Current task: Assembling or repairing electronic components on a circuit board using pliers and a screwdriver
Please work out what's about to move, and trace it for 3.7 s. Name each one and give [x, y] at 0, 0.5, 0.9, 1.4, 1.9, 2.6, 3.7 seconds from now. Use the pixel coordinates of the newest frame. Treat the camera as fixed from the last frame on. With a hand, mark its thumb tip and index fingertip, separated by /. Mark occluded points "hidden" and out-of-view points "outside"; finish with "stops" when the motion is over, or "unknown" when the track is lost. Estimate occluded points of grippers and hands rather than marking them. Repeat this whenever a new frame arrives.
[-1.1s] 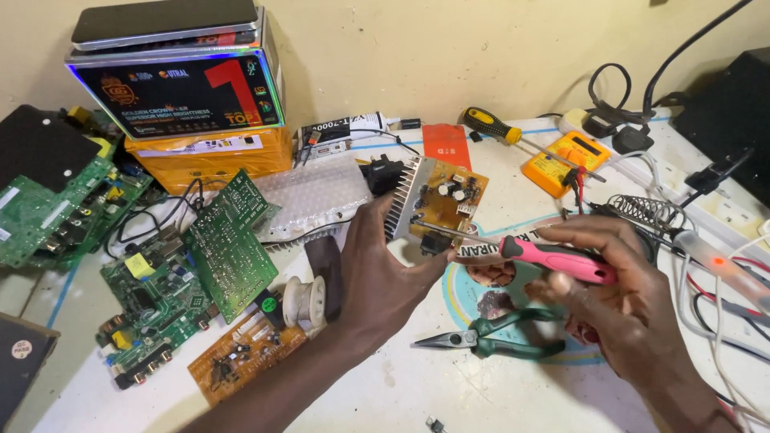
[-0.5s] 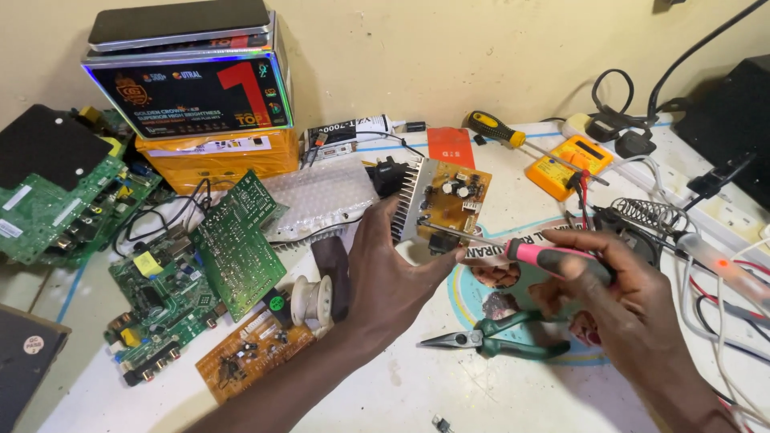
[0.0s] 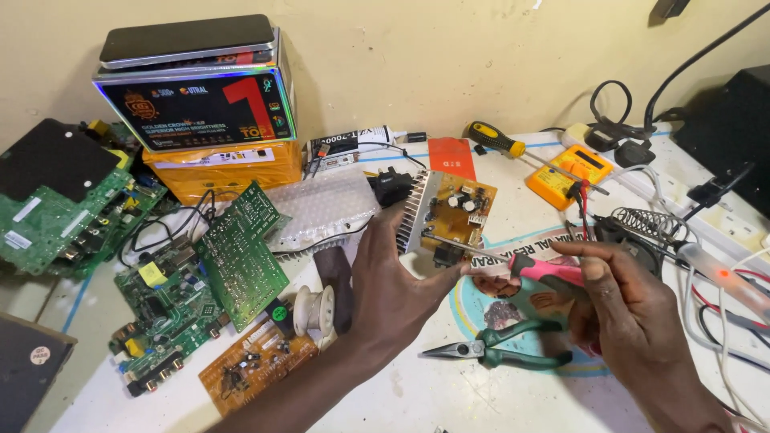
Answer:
pink and black screwdriver: [531, 267] [529, 257] [529, 262] [532, 266] [530, 265] [531, 258] [516, 283]
right hand: [583, 266]/[555, 249] [579, 272]/[557, 245] [577, 278]/[556, 244] [584, 275]/[561, 246] [583, 271]/[558, 246] [576, 280]/[559, 236] [527, 313]/[519, 264]

